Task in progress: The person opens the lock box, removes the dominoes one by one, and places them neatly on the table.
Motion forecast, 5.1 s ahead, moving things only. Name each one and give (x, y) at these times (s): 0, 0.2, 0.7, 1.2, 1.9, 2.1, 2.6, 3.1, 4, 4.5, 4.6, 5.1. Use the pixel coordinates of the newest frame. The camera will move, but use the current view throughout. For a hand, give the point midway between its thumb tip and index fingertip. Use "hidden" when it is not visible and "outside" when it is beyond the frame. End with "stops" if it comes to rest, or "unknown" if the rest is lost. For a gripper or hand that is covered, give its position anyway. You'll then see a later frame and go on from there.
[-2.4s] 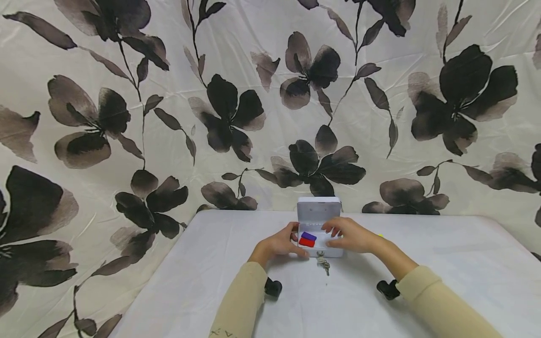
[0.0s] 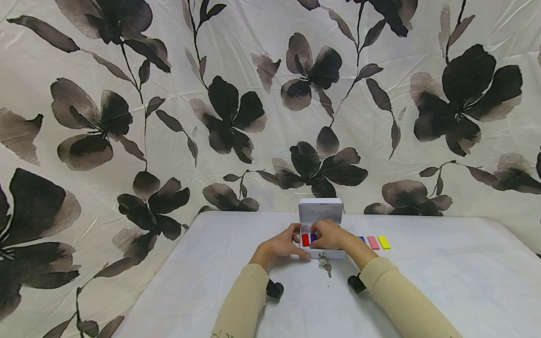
purple domino: (314, 238) (314, 238) (314, 238) (316, 236) (322, 233) (327, 234) (339, 234) (354, 235) (386, 235) (396, 238) stops
right hand: (303, 239) (303, 239) (304, 239) (305, 237) (311, 235) (315, 234) (327, 235) (343, 237) (374, 237) (384, 240) stops

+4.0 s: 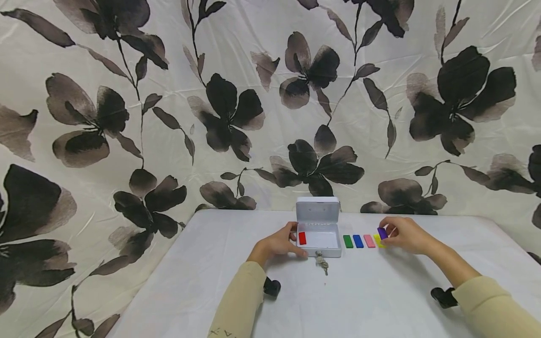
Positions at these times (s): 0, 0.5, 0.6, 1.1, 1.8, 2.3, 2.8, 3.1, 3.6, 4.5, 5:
right hand: (371, 236) (380, 238) (380, 238) (377, 239) (377, 236) (375, 232) (350, 228) (333, 230) (317, 234) (299, 235) (296, 236)

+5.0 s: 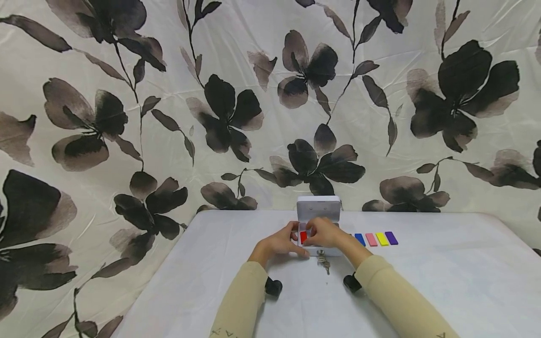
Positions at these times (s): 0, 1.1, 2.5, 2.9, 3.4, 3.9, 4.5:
red domino: (303, 238) (306, 237) (319, 234) (331, 235) (347, 233) (381, 227) (400, 235)
right hand: (297, 236) (297, 238) (310, 236) (321, 237) (337, 236) (369, 231) (391, 235)

